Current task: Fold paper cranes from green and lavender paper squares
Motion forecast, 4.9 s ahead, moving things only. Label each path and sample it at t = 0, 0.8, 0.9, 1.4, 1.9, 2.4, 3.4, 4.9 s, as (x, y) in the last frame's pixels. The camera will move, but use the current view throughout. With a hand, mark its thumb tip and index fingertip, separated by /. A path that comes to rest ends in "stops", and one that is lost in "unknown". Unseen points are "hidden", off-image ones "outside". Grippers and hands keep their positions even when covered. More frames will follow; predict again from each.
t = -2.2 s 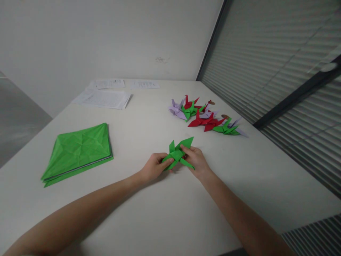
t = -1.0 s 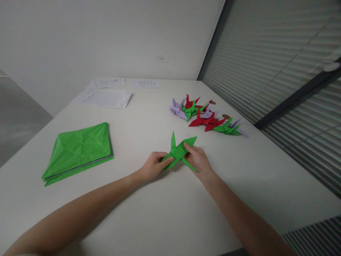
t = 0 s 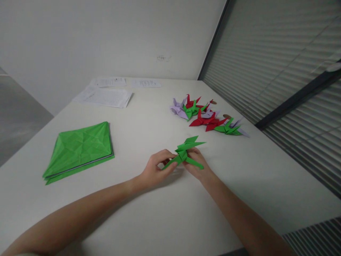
green paper crane: (182, 154) (180, 159) (180, 159) (182, 151) (183, 157) (183, 156) (177, 144) (171, 144)
left hand: (177, 163)/(179, 161) (175, 159)/(176, 159) (175, 159)/(176, 159) (179, 158)/(174, 167) (185, 171)/(182, 176) (186, 169)/(180, 174) (163, 144)/(162, 149) (166, 145)/(164, 148)
right hand: (180, 148)/(184, 150) (179, 148)/(181, 152) (180, 148)/(181, 152) (185, 142)/(185, 145) (182, 145)/(183, 149) (183, 144)/(182, 149) (188, 141)/(192, 145) (180, 148)/(181, 153)

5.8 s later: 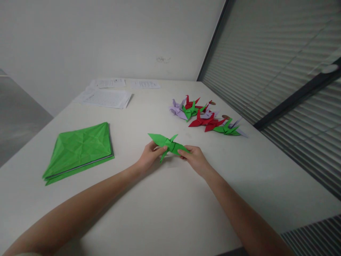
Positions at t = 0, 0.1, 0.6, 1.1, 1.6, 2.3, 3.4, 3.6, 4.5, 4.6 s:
green paper crane: (170, 145) (169, 146) (175, 141) (186, 134) (238, 116) (245, 135) (237, 130) (242, 132) stops
left hand: (168, 146)/(166, 143) (169, 148)/(166, 142) (161, 141)/(164, 143) (162, 143)/(166, 146) (164, 145)/(166, 149) (165, 145)/(166, 149) (165, 146)/(166, 150) (171, 152)/(169, 156) (93, 160)/(98, 153) (94, 159)/(97, 153)
right hand: (177, 150)/(178, 154) (175, 152)/(177, 155) (185, 144)/(185, 138) (190, 141)/(192, 139) (234, 123)/(241, 122) (247, 134)/(247, 132) (238, 133)/(238, 131) (207, 131)/(207, 131) (150, 148)/(149, 149) (143, 149)/(142, 151)

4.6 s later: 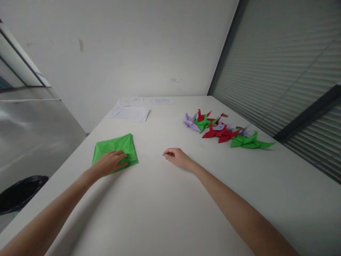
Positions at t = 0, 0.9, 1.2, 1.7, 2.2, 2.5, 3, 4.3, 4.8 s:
lavender paper square: hidden hidden hidden hidden hidden (133, 154) (141, 151) (180, 153) (185, 155)
stack of green paper squares: (115, 151) (113, 151) (113, 150) (114, 149) (114, 148) (115, 148) (121, 148) (116, 153) (116, 153)
left hand: (126, 163)/(127, 159) (119, 160)/(128, 154) (120, 159)/(122, 157) (120, 155)/(117, 158) (121, 152)/(117, 153) (130, 160)/(129, 153) (128, 155)/(126, 156) (161, 167)/(164, 158) (181, 174)/(183, 162)
right hand: (165, 156)/(163, 157) (137, 160)/(135, 154) (135, 161)/(134, 160) (131, 153)/(131, 149) (130, 154)/(133, 149) (133, 152)/(136, 143) (148, 146)/(149, 142) (192, 165)/(188, 158) (194, 170)/(192, 159)

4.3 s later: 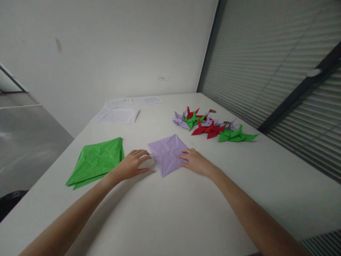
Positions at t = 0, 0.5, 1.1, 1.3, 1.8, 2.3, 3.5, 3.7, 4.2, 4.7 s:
lavender paper square: (169, 153) (174, 154) (173, 153) (177, 155) (177, 156) (181, 159) (179, 155) (178, 153) (178, 151) (177, 159)
left hand: (149, 169)/(152, 159) (170, 174)/(172, 162) (168, 171)/(171, 163) (168, 177)/(167, 150) (163, 151)/(155, 140) (171, 175)/(175, 164) (170, 175)/(171, 175) (167, 167)/(168, 165) (166, 169)/(169, 168) (164, 169)/(174, 162)
right hand: (181, 164)/(177, 157) (183, 169)/(181, 157) (189, 167)/(180, 161) (197, 157)/(187, 152) (192, 152)/(199, 136) (186, 158)/(185, 149) (182, 173)/(179, 159) (188, 176)/(181, 156) (203, 160)/(192, 157) (200, 158)/(192, 152)

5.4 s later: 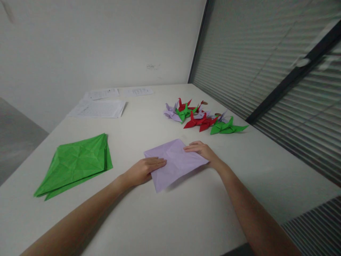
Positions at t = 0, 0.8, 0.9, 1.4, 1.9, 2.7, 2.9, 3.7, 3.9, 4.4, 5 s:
lavender paper square: (174, 161) (170, 151) (169, 151) (171, 150) (173, 152) (169, 145) (167, 139) (171, 152) (168, 155) stops
left hand: (157, 172)/(169, 165) (151, 147)/(144, 159) (152, 148)/(147, 158) (147, 149)/(146, 135) (154, 157)/(155, 143) (153, 155)/(155, 152) (152, 151)/(153, 155) (155, 153)/(154, 149) (149, 147)/(150, 148) (152, 149)/(149, 148) (148, 145)/(146, 145)
right hand: (188, 153)/(184, 152) (190, 144)/(192, 149) (188, 145)/(190, 148) (190, 143)/(192, 136) (193, 144)/(189, 139) (188, 153)/(185, 148) (187, 145)/(187, 150) (184, 145)/(184, 144) (181, 148)/(182, 148) (184, 144)/(184, 149) (183, 146)/(182, 148)

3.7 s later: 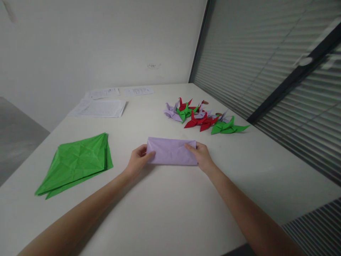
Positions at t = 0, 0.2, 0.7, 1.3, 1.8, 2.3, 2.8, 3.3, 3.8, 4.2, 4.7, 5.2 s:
lavender paper square: (172, 151) (168, 154) (171, 155) (168, 154) (166, 154) (166, 153) (178, 176) (182, 183) (184, 189) (187, 181) (174, 185) (172, 184)
left hand: (155, 153)/(155, 149) (150, 146)/(150, 147) (152, 148)/(150, 148) (148, 145)/(146, 145) (146, 144)/(145, 145) (145, 144)/(144, 144) (162, 156)/(159, 158) (167, 160)/(165, 163) (169, 163)/(168, 166) (170, 164)/(168, 166) (161, 155)/(157, 160) (159, 152)/(157, 159)
right hand: (184, 144)/(184, 144) (182, 148)/(183, 148) (184, 144)/(185, 148) (183, 145)/(183, 147) (186, 144)/(186, 150) (185, 144)/(190, 153) (172, 158)/(169, 152) (169, 160)/(168, 163) (170, 159)/(169, 161) (180, 147)/(179, 149) (175, 150)/(176, 150) (177, 149)/(177, 150)

